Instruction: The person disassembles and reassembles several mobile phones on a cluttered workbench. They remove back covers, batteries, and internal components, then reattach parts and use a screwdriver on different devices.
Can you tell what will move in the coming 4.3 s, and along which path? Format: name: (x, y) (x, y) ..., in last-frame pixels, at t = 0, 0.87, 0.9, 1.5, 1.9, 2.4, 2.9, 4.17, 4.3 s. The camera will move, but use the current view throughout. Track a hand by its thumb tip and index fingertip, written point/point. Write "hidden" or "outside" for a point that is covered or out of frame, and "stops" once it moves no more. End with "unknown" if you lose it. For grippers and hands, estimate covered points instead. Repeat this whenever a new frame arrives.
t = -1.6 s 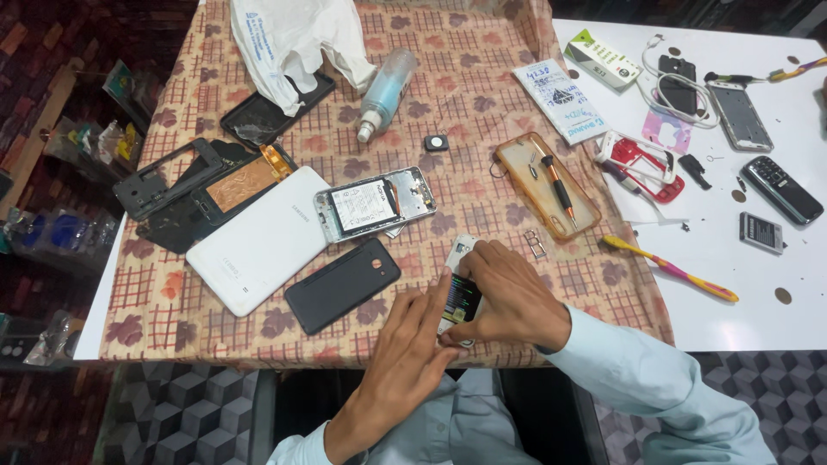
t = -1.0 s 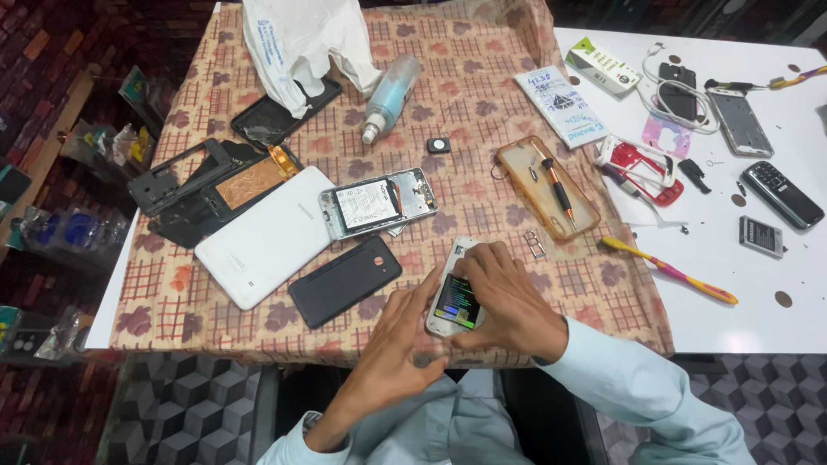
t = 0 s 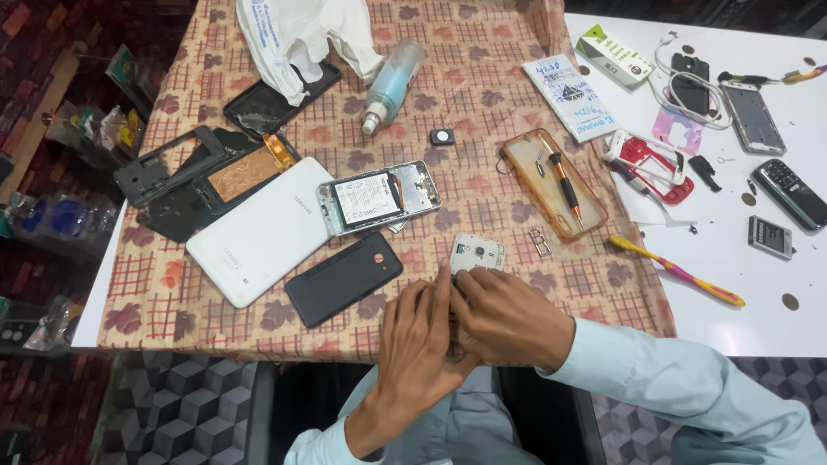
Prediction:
black battery with green label: (462, 296) (454, 286) (451, 288) (339, 266) stops
orange and black screwdriver: (565, 182) (565, 182) (565, 182) (565, 175) (574, 169) (495, 184) (499, 195) (495, 206) (501, 200)
left hand: (479, 357)/(440, 266) (440, 310)/(443, 267) (432, 308)/(443, 270) (336, 287)/(334, 261) (427, 318)/(410, 277) (484, 329)/(464, 274) (455, 327)/(444, 269) (458, 330)/(428, 277) (459, 331)/(429, 277)
right hand: (467, 331)/(456, 285) (481, 296)/(467, 290) (476, 299)/(464, 294) (568, 198)/(569, 174) (580, 197)/(581, 136) (493, 206)/(509, 141) (497, 219)/(517, 163) (489, 236)/(508, 185) (489, 218)/(515, 169)

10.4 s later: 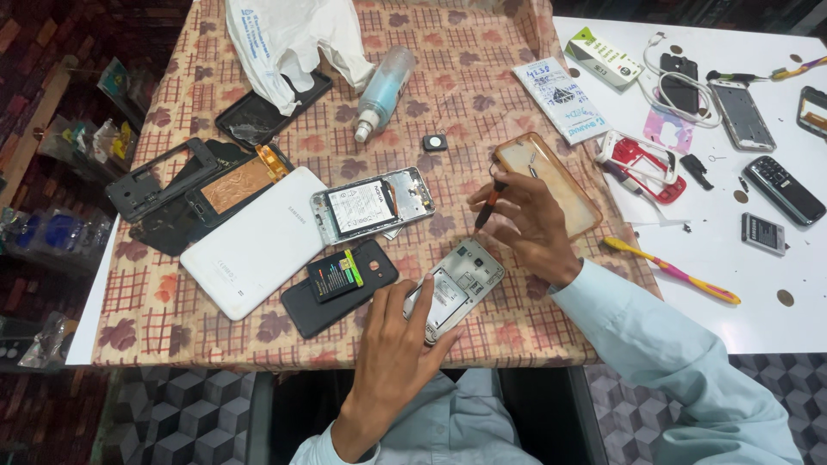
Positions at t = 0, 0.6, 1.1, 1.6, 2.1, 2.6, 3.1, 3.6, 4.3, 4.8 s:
orange and black screwdriver: (487, 208) (490, 206) (488, 207) (502, 198) (504, 192) (505, 197) (506, 195) (514, 193) (626, 181) (621, 184)
left hand: (453, 336)/(425, 282) (454, 336)/(424, 283) (453, 336)/(425, 284) (454, 340)/(427, 278) (455, 275)/(447, 259) (463, 243)/(467, 235) (460, 243)/(463, 242) (465, 236)/(458, 230) (536, 191)/(546, 175) (539, 191)/(551, 184)
right hand: (485, 233)/(498, 181) (485, 222)/(500, 171) (484, 233)/(503, 184) (498, 218)/(521, 171) (506, 215)/(499, 166) (507, 221)/(500, 169) (509, 221)/(500, 171) (517, 218)/(513, 168) (616, 205)/(646, 142) (608, 211)/(637, 150)

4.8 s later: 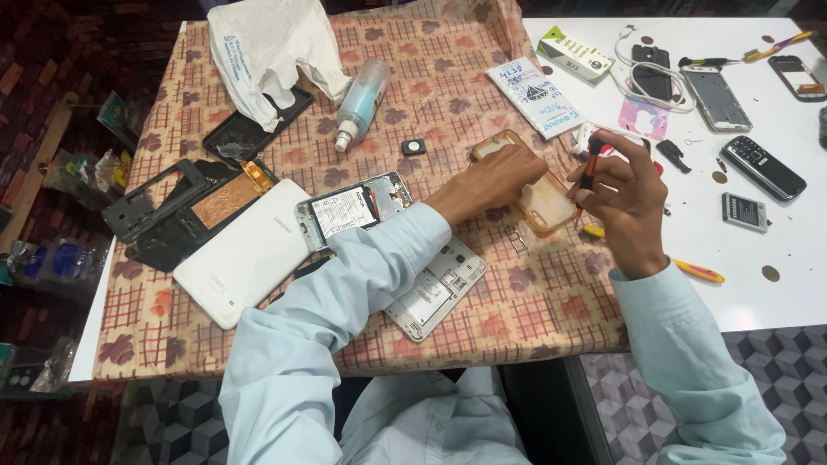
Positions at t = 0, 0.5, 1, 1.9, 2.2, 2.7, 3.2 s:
orange and black screwdriver: (588, 173) (584, 177) (509, 219) (501, 233) (497, 236) (490, 239) (492, 244)
left hand: (517, 187)/(528, 179) (516, 178)/(528, 171) (440, 281)/(450, 263) (416, 345)/(380, 295) stops
right hand: (579, 200)/(599, 138) (572, 199)/(598, 137) (503, 236)/(526, 190) (500, 250)/(519, 207) (496, 259)/(512, 218) (479, 269)/(501, 224) (495, 269)/(504, 233)

